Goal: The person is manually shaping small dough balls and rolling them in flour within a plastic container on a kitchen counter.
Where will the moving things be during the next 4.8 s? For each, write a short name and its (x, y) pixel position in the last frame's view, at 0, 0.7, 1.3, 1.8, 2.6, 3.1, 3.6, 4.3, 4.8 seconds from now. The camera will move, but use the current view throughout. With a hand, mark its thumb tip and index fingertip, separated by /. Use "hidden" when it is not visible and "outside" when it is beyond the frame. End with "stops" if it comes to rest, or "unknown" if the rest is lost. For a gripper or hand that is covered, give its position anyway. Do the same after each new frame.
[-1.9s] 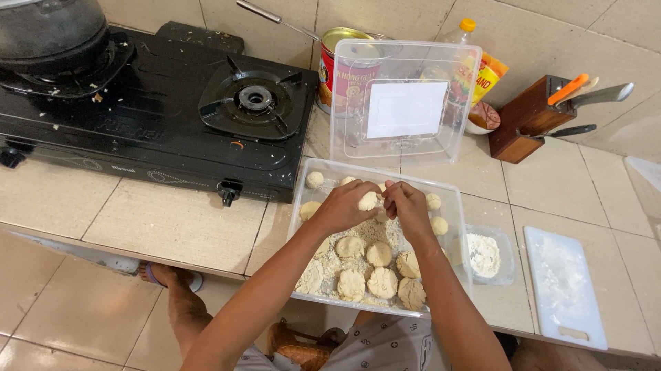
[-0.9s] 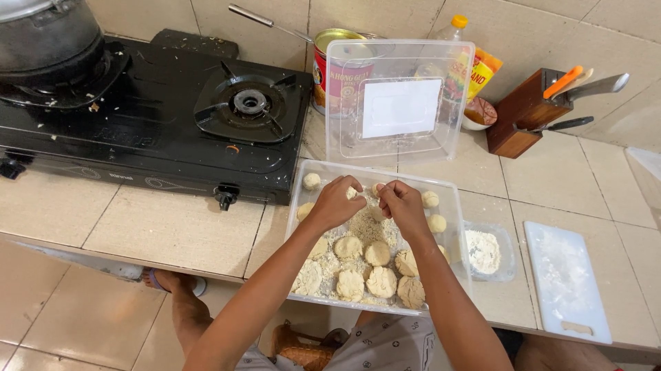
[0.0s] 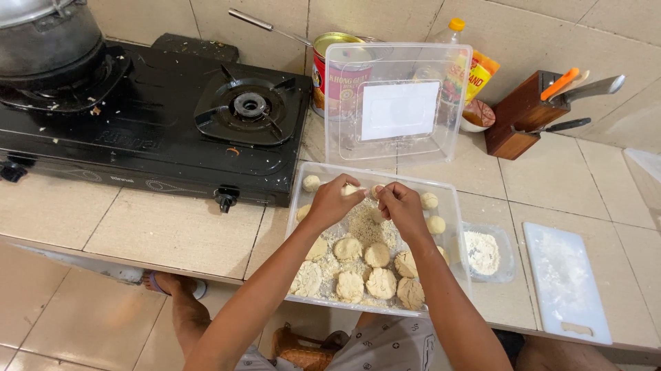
small pale dough ball: (350, 190) (350, 185) (349, 188) (355, 195) (365, 206) (363, 206) (364, 206) (366, 208) (359, 206)
left hand: (366, 194)/(361, 185) (355, 195)/(357, 182) (365, 198)/(359, 183) (358, 175)/(359, 181) (370, 195)/(369, 201) (363, 199)/(371, 184) (369, 196)/(358, 207) (371, 194)/(359, 206) (362, 190)/(350, 200)
right hand: (378, 188)/(378, 199) (377, 189)/(378, 200) (376, 188)/(377, 200) (371, 193)/(375, 201) (355, 211)/(357, 200) (351, 220)/(364, 212) (355, 212)/(368, 214) (354, 213)/(366, 212) (348, 215)/(358, 204)

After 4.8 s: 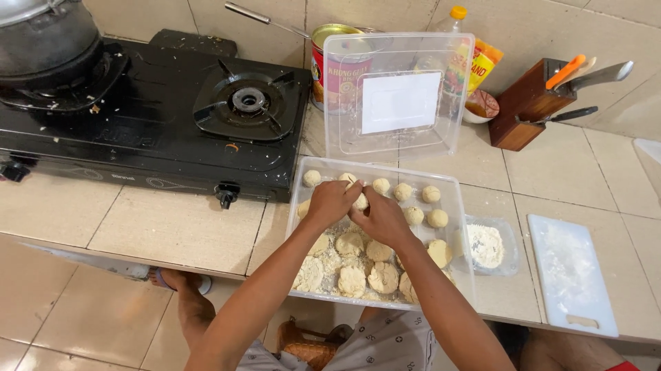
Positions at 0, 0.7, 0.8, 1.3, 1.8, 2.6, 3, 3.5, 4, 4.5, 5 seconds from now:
small pale dough ball: (359, 201) (364, 197) (364, 195) (384, 197) (361, 207) (366, 207) (363, 208) (356, 215) (357, 203) (359, 206) (364, 202)
left hand: (363, 185)/(351, 195) (363, 183)/(353, 210) (357, 178)/(351, 203) (353, 170)/(350, 196) (353, 172)/(343, 194) (351, 175)/(337, 191) (351, 176)/(338, 193) (355, 178)/(339, 195) (354, 176)/(339, 193) (355, 179)/(342, 194) (354, 185)/(342, 197)
right hand: (348, 211)/(359, 199) (358, 208)/(362, 190) (362, 208)/(362, 181) (367, 186)/(372, 207) (346, 206)/(344, 205) (355, 213)/(354, 201) (350, 204)/(344, 198) (341, 219)/(345, 216) (346, 213)/(350, 194) (346, 210)/(358, 207) (353, 203)/(357, 193)

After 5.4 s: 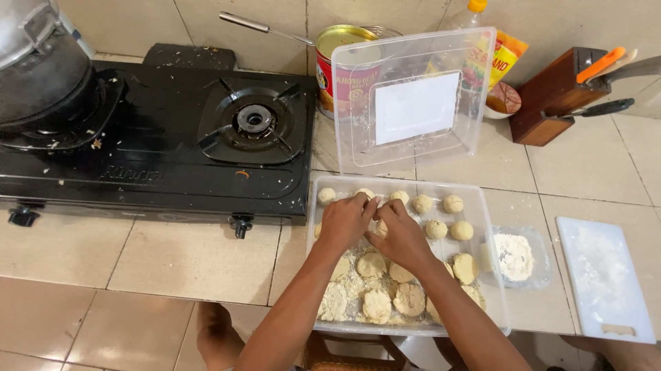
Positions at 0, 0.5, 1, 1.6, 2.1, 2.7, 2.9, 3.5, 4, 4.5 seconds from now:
right hand: (366, 235)/(376, 221) (369, 239)/(377, 226) (365, 239)/(373, 229) (367, 237)/(382, 227) (373, 225)/(371, 219) (372, 237)/(379, 218) (369, 236)/(381, 222) (374, 227)/(372, 223) (370, 231)/(380, 235) (370, 233)/(382, 226)

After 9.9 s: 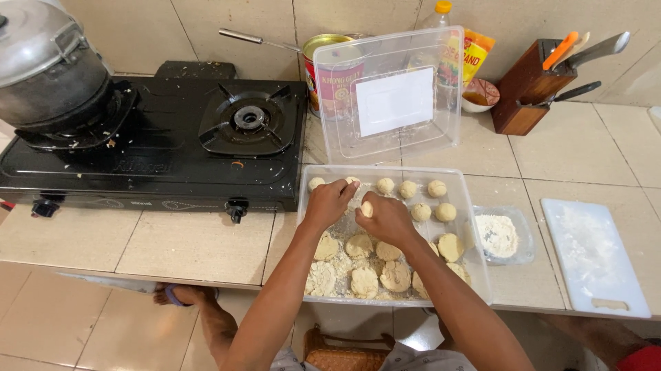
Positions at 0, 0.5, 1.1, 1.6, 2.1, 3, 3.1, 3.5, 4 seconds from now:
small pale dough ball: (367, 209) (369, 204) (368, 196) (360, 212) stops
left hand: (356, 184)/(349, 199) (359, 184)/(355, 204) (384, 200)/(364, 206) (365, 207)/(356, 223) (361, 196)/(351, 223) (367, 210)/(355, 220) (373, 217)/(358, 226) (369, 216)/(352, 235) (371, 215)/(354, 231)
right hand: (355, 213)/(366, 209) (354, 213)/(368, 203) (359, 212)/(364, 191) (352, 219)/(366, 216) (348, 220)/(363, 213) (359, 215)/(366, 212) (358, 212)/(367, 213) (352, 227)/(354, 187) (363, 217)/(370, 214)

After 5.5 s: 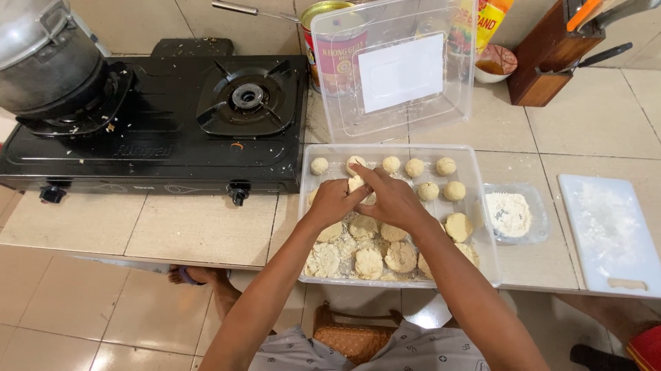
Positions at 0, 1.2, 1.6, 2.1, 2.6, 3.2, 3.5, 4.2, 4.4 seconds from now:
small pale dough ball: (357, 185) (354, 181) (344, 181) (346, 188) (349, 188) (341, 195) (339, 189) (346, 192) (349, 190)
left hand: (367, 190)/(354, 202) (375, 184)/(366, 183) (355, 176)/(356, 172) (350, 159)/(350, 182) (359, 167)/(354, 173) (351, 167)/(351, 169) (338, 165)/(346, 167) (351, 177)/(348, 172) (359, 170)/(355, 176)
right hand: (356, 210)/(353, 166) (356, 202)/(357, 165) (357, 194)/(362, 163) (364, 185)/(366, 175) (368, 182)/(369, 176) stops

